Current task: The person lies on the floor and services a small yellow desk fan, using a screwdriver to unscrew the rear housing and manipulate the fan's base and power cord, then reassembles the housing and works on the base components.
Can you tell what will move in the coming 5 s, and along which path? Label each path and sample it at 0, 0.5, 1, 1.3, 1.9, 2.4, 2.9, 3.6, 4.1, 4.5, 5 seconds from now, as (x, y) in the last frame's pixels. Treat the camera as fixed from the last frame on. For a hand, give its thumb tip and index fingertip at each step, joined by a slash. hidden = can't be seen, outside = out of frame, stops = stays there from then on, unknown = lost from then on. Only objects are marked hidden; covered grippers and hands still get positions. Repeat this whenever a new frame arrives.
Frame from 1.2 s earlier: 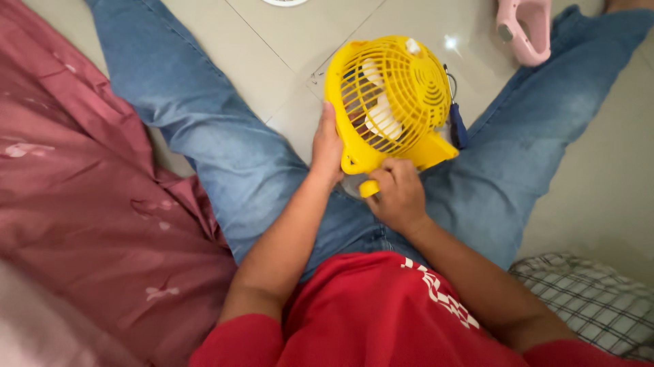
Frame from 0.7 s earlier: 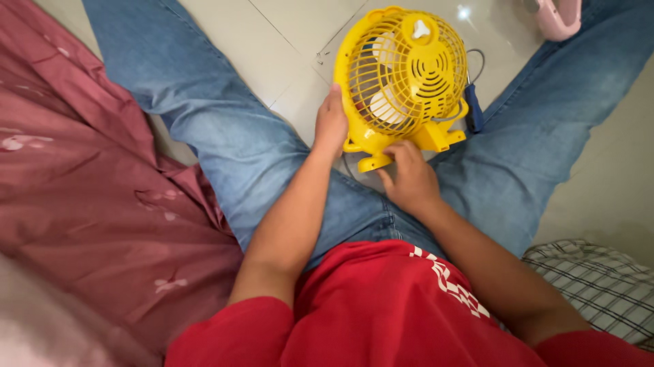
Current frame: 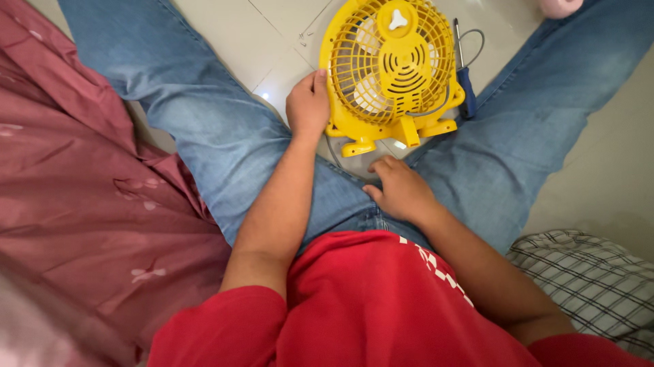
yellow desk fan: (390, 71) (395, 70) (394, 66) (401, 57) (415, 32) (420, 29) (411, 26) (411, 26) (419, 24) (425, 22) (419, 26)
blue-handled screwdriver: (463, 73) (463, 73) (463, 73) (467, 70) (562, 53) (460, 67) (459, 46) (454, 81) (518, 48) (504, 52) (511, 61)
left hand: (322, 70)/(323, 70) (322, 74)/(322, 76) (329, 129)/(321, 122) (336, 120)/(332, 109) (346, 88)/(344, 83) (351, 83)/(352, 75) (385, 165)/(399, 159) (340, 98)/(326, 93) (333, 104)/(326, 88) (326, 96)/(327, 87) (335, 97)/(337, 90)
right hand: (365, 190)/(370, 170) (357, 191)/(354, 165) (471, 109)/(486, 80) (456, 106)/(480, 84) (533, 80)/(540, 80) (453, 90)/(475, 93) (447, 72)/(461, 73) (436, 102)/(449, 102) (487, 79)/(484, 75) (475, 86)/(466, 84) (484, 88)/(482, 84)

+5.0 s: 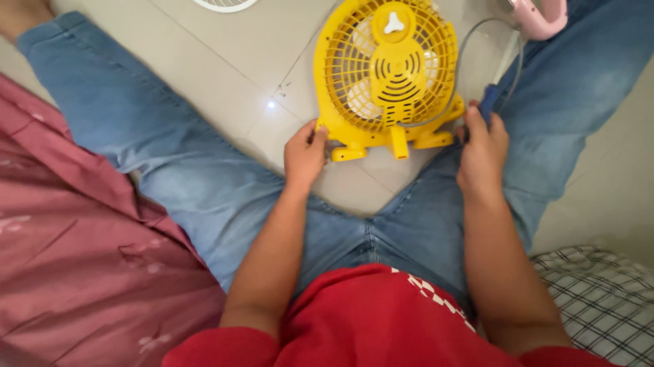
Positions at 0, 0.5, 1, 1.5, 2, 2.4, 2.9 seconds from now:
yellow desk fan: (387, 75) (378, 81) stops
blue-handled screwdriver: (492, 92) (467, 164) (396, 165) (416, 148) (408, 142) (401, 146) (398, 144)
left hand: (324, 129)/(325, 120) (344, 135)/(330, 124) (362, 159)/(359, 147) stops
right hand: (474, 108)/(472, 102) (479, 179)/(513, 168) (402, 169)/(420, 151) (418, 148)/(438, 133) (404, 147)/(423, 127) (404, 145)/(429, 126) (406, 147)/(422, 139)

